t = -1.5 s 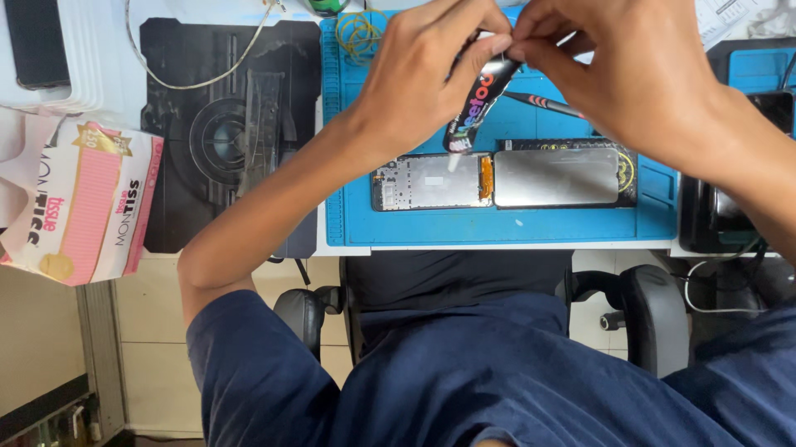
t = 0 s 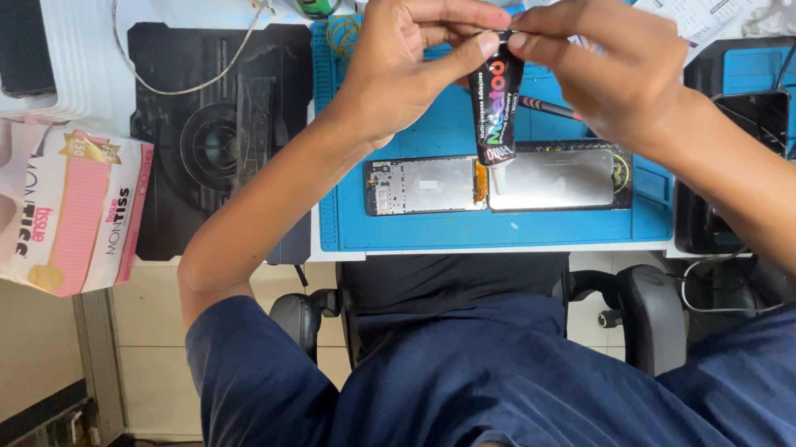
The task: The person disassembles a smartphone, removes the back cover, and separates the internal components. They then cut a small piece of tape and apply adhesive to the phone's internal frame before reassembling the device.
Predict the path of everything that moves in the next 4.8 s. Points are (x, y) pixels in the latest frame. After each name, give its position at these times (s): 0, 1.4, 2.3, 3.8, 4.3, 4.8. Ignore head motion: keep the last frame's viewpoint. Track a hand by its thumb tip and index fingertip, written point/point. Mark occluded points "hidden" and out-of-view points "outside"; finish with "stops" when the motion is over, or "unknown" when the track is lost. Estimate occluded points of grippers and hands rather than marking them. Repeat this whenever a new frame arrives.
black adhesive tube: (495, 106) (465, 111) (470, 96) (486, 88) (475, 70) (488, 89)
small white tube cap: (500, 181) (433, 168) (450, 153) (465, 128) (451, 118) (455, 131)
left hand: (492, 44)/(504, 20) (479, 64)/(476, 63) (486, 40)/(473, 41) (507, 55)/(502, 43) (489, 38)/(479, 31) (488, 56)/(495, 57)
right hand: (535, 39)/(526, 39) (512, 77)/(501, 62) (508, 55)/(509, 42) (531, 51)/(526, 48) (516, 45)/(504, 26) (522, 73)/(507, 58)

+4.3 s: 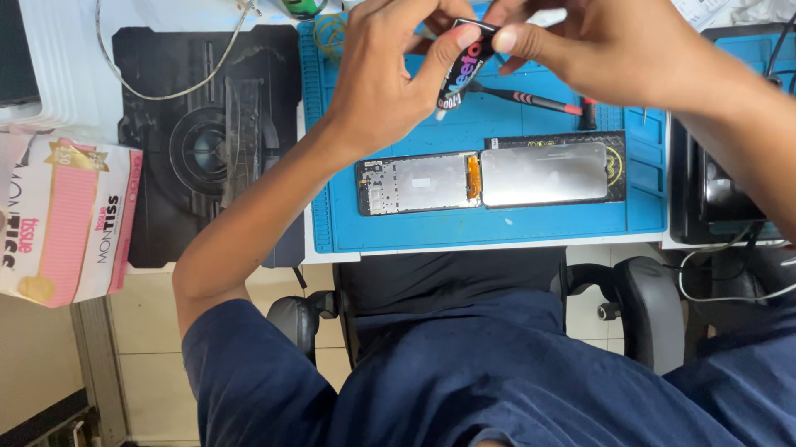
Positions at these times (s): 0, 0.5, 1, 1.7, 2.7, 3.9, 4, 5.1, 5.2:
black adhesive tube: (463, 65) (477, 83) (477, 94) (472, 81) (476, 37) (477, 60) (478, 61) (481, 86) (484, 102)
small white tube cap: (440, 114) (444, 128) (448, 140) hidden hidden hidden hidden hidden hidden
left hand: (475, 32)/(465, 25) (475, 50)/(482, 51) (500, 53)/(496, 39) (493, 47)/(486, 22) (482, 41)/(495, 3) (490, 28)/(491, 15) (490, 26)/(488, 10) (499, 54)/(495, 40) (505, 69)/(500, 58)
right hand: (503, 38)/(490, 19) (511, 67)/(495, 51) (500, 70)/(494, 50) (501, 61)/(491, 52) (510, 44)/(495, 19) (499, 53)/(514, 30) (511, 37)/(516, 18) (499, 70)/(501, 25) (511, 90)/(486, 15)

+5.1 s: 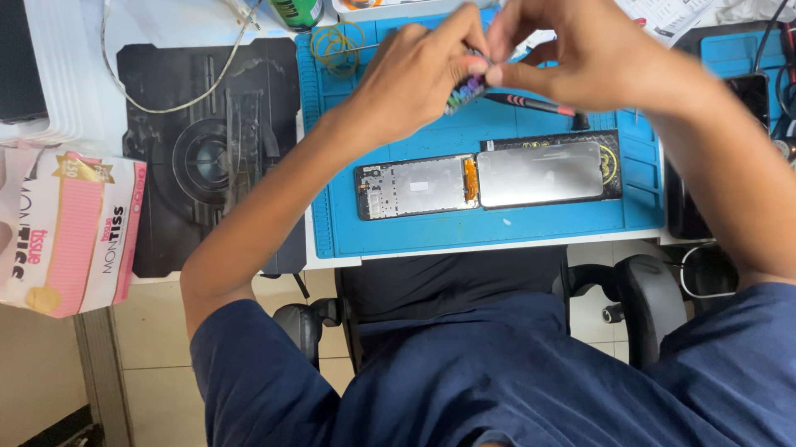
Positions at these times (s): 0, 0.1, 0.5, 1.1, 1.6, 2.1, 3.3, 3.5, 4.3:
black adhesive tube: (468, 89) (471, 105) (478, 113) (537, 87) (529, 111) (528, 108) (500, 146) (431, 178) (412, 201)
small white tube cap: hidden hidden hidden (476, 84) (465, 98) (466, 84) (400, 114) stops
left hand: (483, 58)/(479, 45) (490, 72)/(485, 62) (512, 101)/(511, 73) (488, 103)/(485, 73) (493, 112)/(470, 87) (472, 84)/(459, 76) (415, 126)/(410, 83) (354, 164)/(359, 133) (381, 234)/(349, 148)
right hand: (484, 73)/(483, 30) (497, 91)/(469, 21) (504, 103)/(479, 88) (564, 92)/(553, 69) (547, 116)/(525, 91) (549, 119)/(530, 87) (519, 151)/(494, 127) (444, 182)/(427, 162) (421, 210)/(411, 188)

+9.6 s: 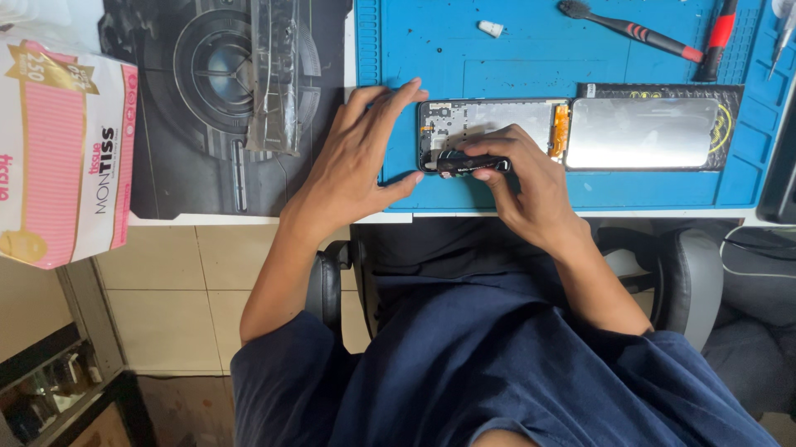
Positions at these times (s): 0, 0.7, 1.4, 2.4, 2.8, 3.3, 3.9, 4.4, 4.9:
black adhesive tube: (468, 161) (467, 162) (469, 162) (525, 149) (500, 154) (467, 136) (449, 142) stops
left hand: (418, 178)/(414, 78) (417, 179)/(414, 79) (416, 180)/(413, 79) (399, 151)/(414, 69) (388, 148)/(402, 59) (388, 171)/(388, 66) (387, 168)/(381, 68) stops
right hand: (477, 167)/(473, 148) (477, 166)/(473, 149) (479, 168)/(474, 151) (535, 153)/(535, 132) (521, 142)/(505, 133) (442, 149)/(476, 115) (424, 148)/(464, 119) (427, 151)/(467, 124) (427, 151)/(467, 126)

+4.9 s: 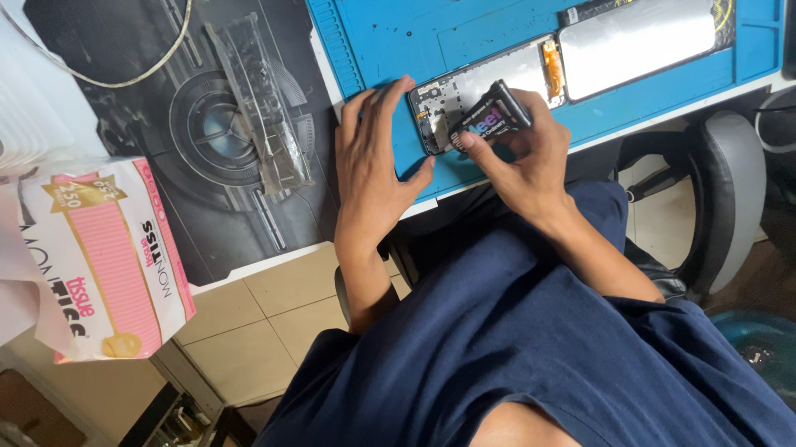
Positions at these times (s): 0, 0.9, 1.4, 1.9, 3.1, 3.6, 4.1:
black adhesive tube: (488, 118) (491, 116) (492, 118) (496, 118) (503, 120) (504, 128) (511, 129)
left hand: (429, 163)/(401, 78) (429, 164)/(403, 78) (429, 165)/(404, 80) (430, 165)/(405, 80) (431, 167)/(409, 84) (432, 168)/(411, 78) (437, 172)/(418, 73)
right hand: (465, 133)/(495, 95) (470, 134)/(499, 97) (470, 135)/(500, 101) (472, 134)/(503, 100) (477, 135)/(504, 101) (484, 141)/(511, 108) (488, 142)/(515, 107)

